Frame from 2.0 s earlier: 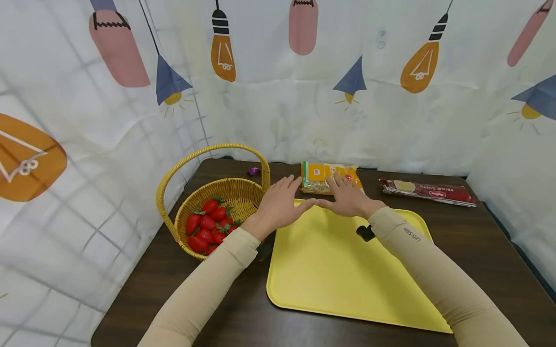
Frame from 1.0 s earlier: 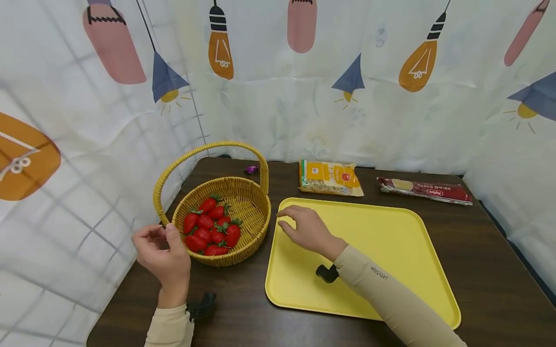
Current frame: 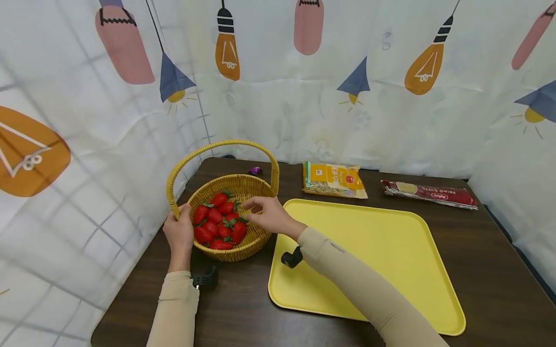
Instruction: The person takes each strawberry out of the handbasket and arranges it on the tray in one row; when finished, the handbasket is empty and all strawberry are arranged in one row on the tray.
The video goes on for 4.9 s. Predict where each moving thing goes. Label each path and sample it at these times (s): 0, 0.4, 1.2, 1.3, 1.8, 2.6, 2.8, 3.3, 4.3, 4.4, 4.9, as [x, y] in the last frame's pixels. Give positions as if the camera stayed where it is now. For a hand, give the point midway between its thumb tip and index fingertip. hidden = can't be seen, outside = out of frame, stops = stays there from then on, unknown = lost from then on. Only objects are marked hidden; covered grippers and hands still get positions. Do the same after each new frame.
red strawberry: [239, 232] [239, 232] [237, 241] [237, 242] [238, 241] [236, 234] [245, 220] [288, 208] [294, 222] [293, 223] [286, 228]
right hand: [233, 213] [225, 217] [225, 241] [225, 243] [226, 247] [223, 238] [230, 220] [276, 205] [285, 217] [283, 218] [277, 223]

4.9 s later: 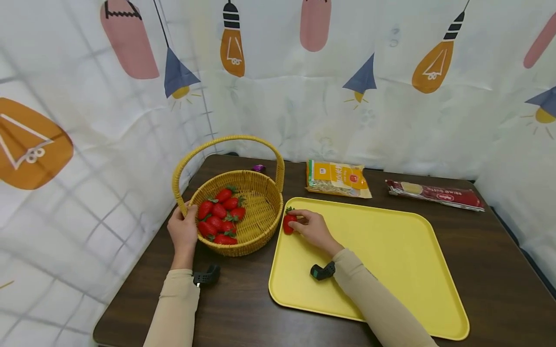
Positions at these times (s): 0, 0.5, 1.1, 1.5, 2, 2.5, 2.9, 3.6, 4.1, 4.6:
red strawberry: [228, 227] [228, 227] [228, 227] [228, 227] [228, 227] [228, 227] [225, 227] [231, 229] [235, 229] [236, 219]
right hand: [280, 220] [282, 219] [289, 212] [280, 203] [230, 218] [217, 227] [216, 228] [217, 236] [219, 240] [222, 224]

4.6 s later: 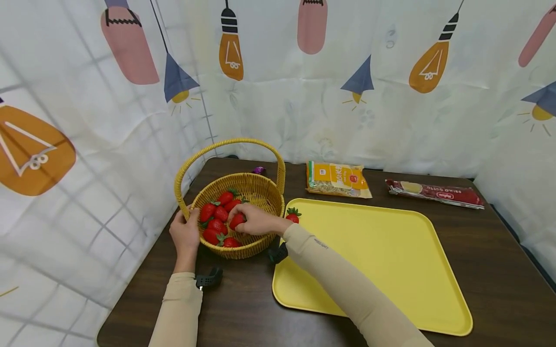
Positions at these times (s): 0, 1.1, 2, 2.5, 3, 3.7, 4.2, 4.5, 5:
red strawberry: [237, 221] [274, 213] [313, 220] [309, 224] stops
right hand: [223, 226] [263, 208] [304, 214] [301, 218] [299, 220] [299, 217] [307, 208] [292, 206] [245, 206]

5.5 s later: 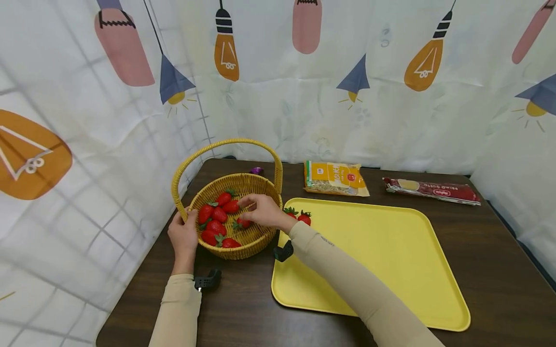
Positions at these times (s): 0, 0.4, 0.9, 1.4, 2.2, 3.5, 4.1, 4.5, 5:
red strawberry: [244, 223] [243, 223] [242, 226] [242, 233] [247, 213] [305, 215] [321, 216] [323, 222] [325, 223]
right hand: [229, 212] [227, 216] [228, 228] [228, 241] [227, 217] [289, 210] [312, 212] [313, 219] [314, 220]

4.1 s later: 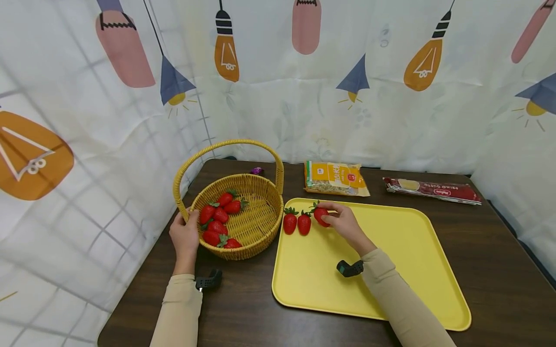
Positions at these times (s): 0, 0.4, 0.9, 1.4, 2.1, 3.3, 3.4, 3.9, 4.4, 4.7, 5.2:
right hand: [312, 212] [313, 219] [314, 220] [313, 221] [310, 222] [319, 213] [321, 210] [297, 206] [250, 208] [231, 217] [220, 226]

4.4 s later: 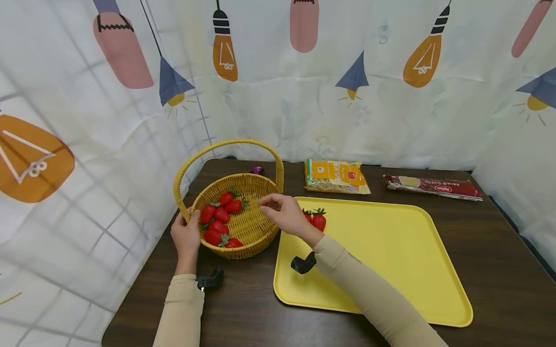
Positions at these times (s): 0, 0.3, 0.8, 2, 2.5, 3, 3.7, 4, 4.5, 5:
red strawberry: [234, 243] [234, 243] [234, 243] [232, 243] [232, 241] [230, 233] [246, 229] [253, 221] [266, 214] [295, 210]
right hand: [250, 208] [232, 217] [221, 225] [221, 246] [219, 246] [216, 234] [233, 229] [238, 222] [253, 212] [283, 209]

